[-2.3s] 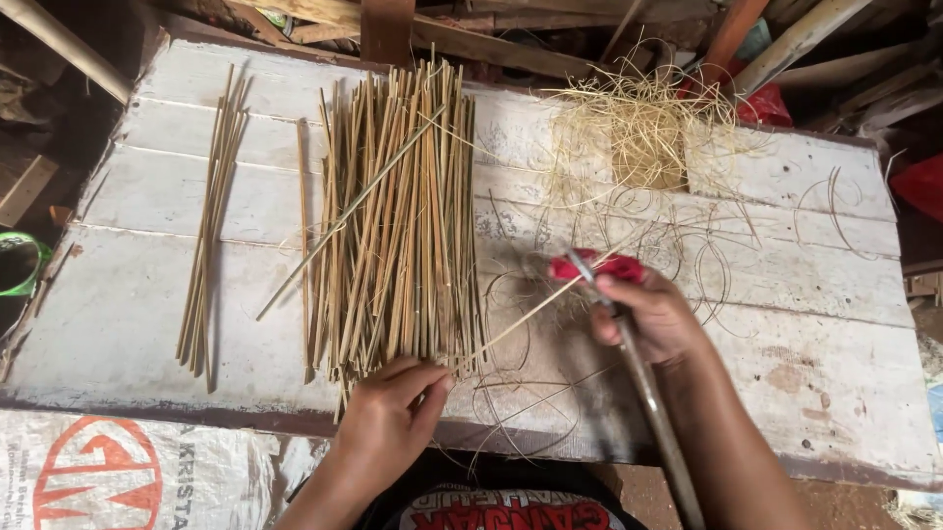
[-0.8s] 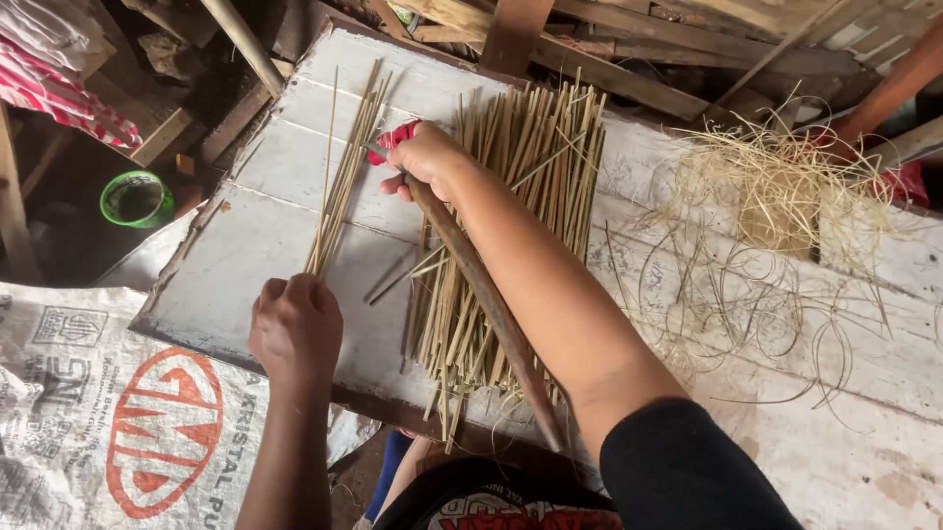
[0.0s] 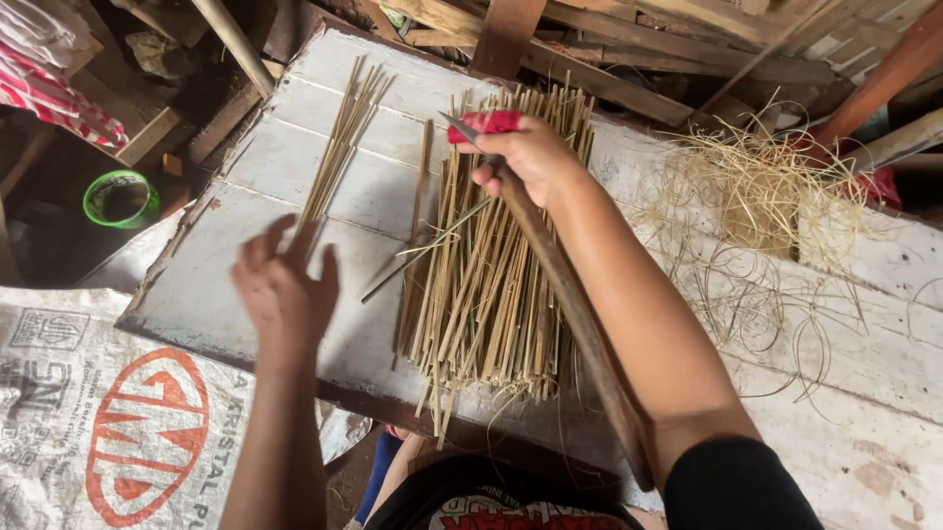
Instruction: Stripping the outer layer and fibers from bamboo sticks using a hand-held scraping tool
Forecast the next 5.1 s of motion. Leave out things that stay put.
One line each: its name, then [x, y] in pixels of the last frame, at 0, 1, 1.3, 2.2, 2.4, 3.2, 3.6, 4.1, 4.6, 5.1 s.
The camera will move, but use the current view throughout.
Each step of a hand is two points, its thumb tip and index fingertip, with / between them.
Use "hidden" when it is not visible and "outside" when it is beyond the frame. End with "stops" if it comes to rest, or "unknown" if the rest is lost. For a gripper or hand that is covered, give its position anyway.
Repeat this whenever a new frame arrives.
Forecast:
long-handled knife: [564, 287] [750, 471] [710, 483] [809, 488] [868, 473] [712, 496] [778, 461] [867, 456] [780, 470] [708, 490]
thin greenish bamboo stick: [460, 224] [647, 330] [625, 360] [672, 363] [679, 342] [673, 338] [664, 338] [668, 362] [645, 358] [646, 346]
left hand: [324, 257]/[313, 228] [616, 371]/[614, 365] [611, 392]/[615, 383] [605, 412]/[610, 403] [600, 411]/[613, 395] [597, 406]/[611, 402] [587, 409]/[601, 396] [602, 422]/[616, 413] [591, 418]/[606, 412] [589, 421]/[610, 389]
right hand: [483, 149]/[471, 136] [741, 344]/[710, 298] [673, 376]/[652, 359] [779, 341]/[730, 320] [898, 323]/[872, 274] [654, 389]/[617, 341] [745, 351]/[752, 276] [875, 283]/[824, 280] [727, 350]/[693, 313] [651, 389]/[618, 357]

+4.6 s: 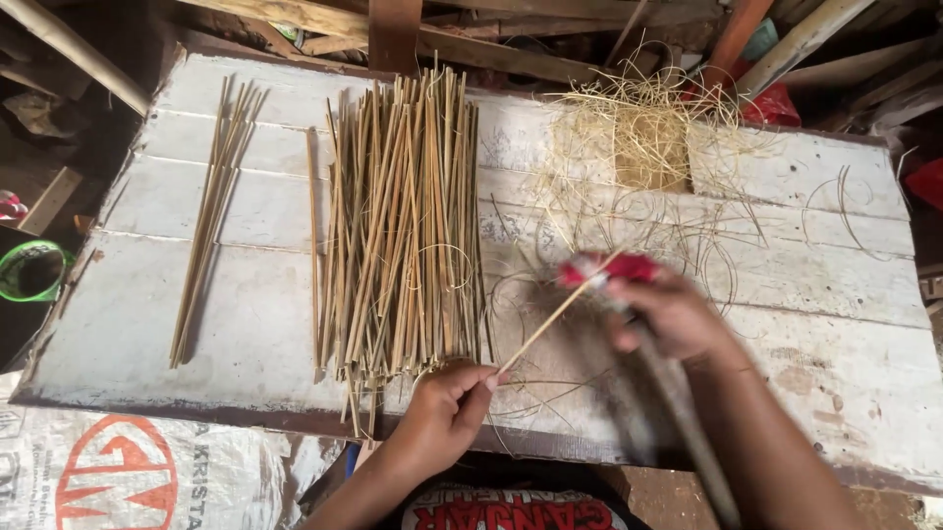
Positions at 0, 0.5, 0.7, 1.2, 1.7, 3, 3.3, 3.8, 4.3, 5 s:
long-handled knife: [670, 395] [610, 428] [718, 360] [676, 399] [601, 424] [686, 389] [592, 439] [643, 401] [646, 408] [664, 394]
thin greenish bamboo stick: [554, 317] [555, 305] [581, 309] [573, 320] [561, 296] [568, 320] [522, 335] [542, 333] [541, 336] [544, 329]
left hand: [495, 386]/[511, 377] [499, 388]/[515, 353] [503, 403]/[520, 372] [497, 402]/[521, 386] [498, 371]/[510, 381] [476, 385]/[486, 367] [484, 364]/[500, 361] [501, 374]/[511, 386] [511, 375]/[525, 370] [505, 368]/[516, 367]
right hand: [606, 292]/[578, 263] [545, 345]/[516, 321] [678, 233]/[641, 221] [623, 293]/[587, 281] [543, 343]/[523, 327] [654, 281]/[638, 291] [528, 353]/[533, 389] [602, 297]/[569, 274] [600, 307]/[585, 258] [615, 274]/[593, 271]

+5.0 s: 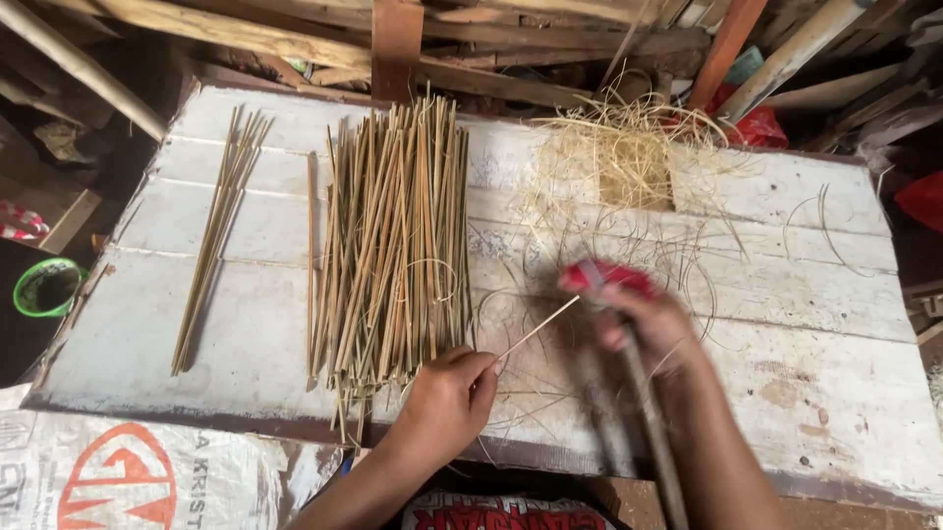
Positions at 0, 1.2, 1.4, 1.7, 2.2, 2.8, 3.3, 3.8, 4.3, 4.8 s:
long-handled knife: [645, 400] [652, 395] [693, 381] [722, 383] [759, 388] [667, 384] [695, 374] [694, 375] [628, 401] [659, 405]
thin greenish bamboo stick: [528, 336] [524, 378] [563, 339] [601, 312] [643, 294] [562, 303] [558, 309] [554, 314] [550, 320] [557, 305]
tangle of bamboo shavings: [626, 169] [626, 169] [626, 169] [626, 169] [626, 169] [626, 169] [618, 174] [613, 115] stops
left hand: [490, 373]/[501, 373] [551, 397]/[539, 337] [542, 398]/[547, 325] [563, 314]/[563, 330] [552, 374]/[545, 309] [521, 353]/[529, 336] [426, 296]/[459, 279] [484, 131]/[489, 123] [505, 361]/[513, 344] [499, 366]/[511, 352]
right hand: [596, 284]/[578, 282] [638, 294]/[622, 274] [697, 283]/[675, 263] [728, 284]/[707, 255] [771, 267]/[762, 259] [627, 264]/[615, 267] [687, 264]/[691, 280] [683, 280]/[667, 265] [594, 306]/[572, 295] [617, 286]/[615, 248]

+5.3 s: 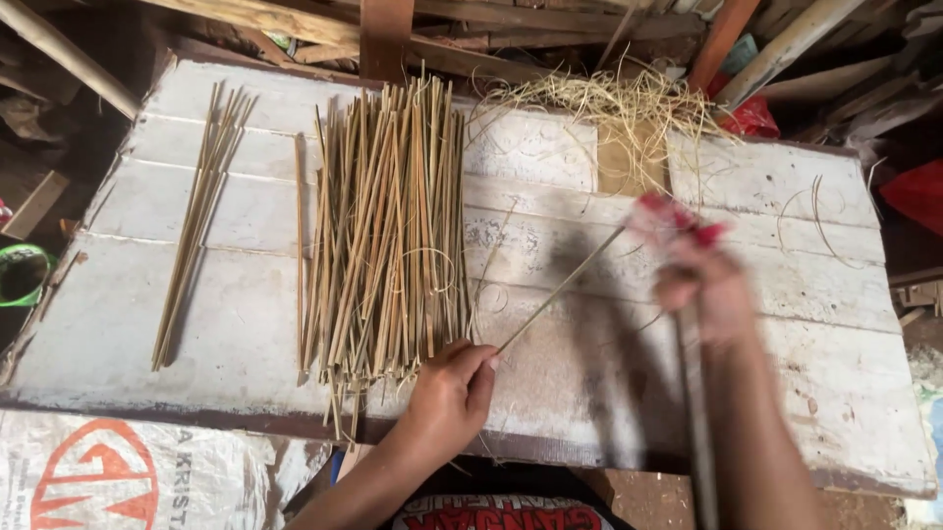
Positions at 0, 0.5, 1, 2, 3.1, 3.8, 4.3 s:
long-handled knife: [693, 375] [675, 373] [674, 371] [657, 369] [654, 365] [665, 368] [666, 372]
left hand: [492, 362]/[499, 364] [488, 370]/[504, 368] [488, 367]/[501, 364] [484, 382]/[501, 354] [480, 383]/[504, 375] [492, 369]/[498, 356] [485, 367]/[492, 360]
right hand: [670, 244]/[654, 205] [640, 251]/[627, 219] [646, 250]/[638, 229] [615, 257]/[589, 255] [615, 259]/[585, 252] [633, 252]/[618, 215] [641, 254]/[669, 282]

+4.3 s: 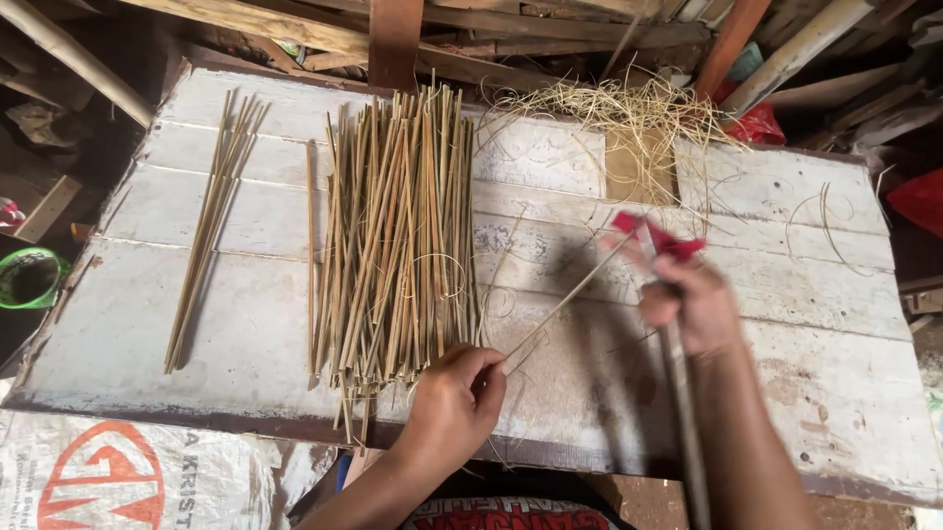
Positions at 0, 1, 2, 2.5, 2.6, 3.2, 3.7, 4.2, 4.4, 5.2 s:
long-handled knife: [679, 377] [698, 369] [628, 406] [582, 429] [598, 413] [666, 391] [547, 292] [387, 287] [366, 299] [521, 289]
thin greenish bamboo stick: [564, 302] [551, 313] [559, 304] [553, 297] [551, 303] [533, 308] [361, 245] [215, 220] [217, 218] hidden
left hand: [497, 371]/[505, 364] [468, 374]/[481, 370] [482, 358]/[489, 358] [481, 344]/[488, 350] [477, 347]/[482, 352] [448, 371]/[460, 372] [295, 360]/[302, 347] [197, 319]/[203, 315] [194, 321]/[196, 318] [327, 276]/[323, 274]
right hand: [655, 258]/[682, 287] [682, 248]/[657, 225] [579, 307]/[555, 280] [525, 340]/[520, 339] [550, 323]/[548, 323] [640, 280]/[610, 240] [454, 153]/[448, 146] [263, 174]/[265, 167] [248, 186]/[250, 182] [432, 151]/[436, 145]

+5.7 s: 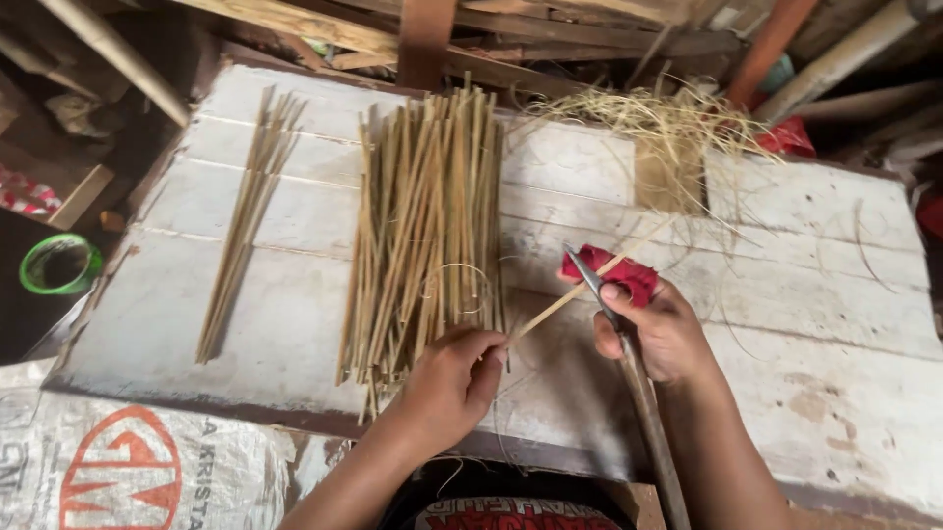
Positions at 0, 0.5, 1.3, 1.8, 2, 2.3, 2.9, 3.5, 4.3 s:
long-handled knife: [642, 390] [653, 442] [719, 421] [651, 435] [743, 408] [624, 454] [618, 444] [649, 432] [727, 398]
tan bamboo stick: [572, 294] [632, 303] [611, 333] [605, 322] [608, 338] [599, 323] [582, 331] [606, 326] [607, 325]
left hand: [497, 359]/[511, 344] [527, 372]/[537, 363] [511, 403]/[522, 393] [507, 391]/[526, 377] [499, 413]/[517, 403] [520, 401]/[533, 392] [508, 402]/[520, 386] [514, 405]/[522, 405] [500, 400]/[510, 402]
right hand: [606, 290]/[576, 257] [598, 346]/[582, 331] [683, 289]/[651, 273] [601, 339]/[575, 314] [735, 290]/[708, 258] [571, 376]/[541, 345] [573, 362]/[546, 338] [603, 346]/[577, 322] [711, 266]/[687, 253]

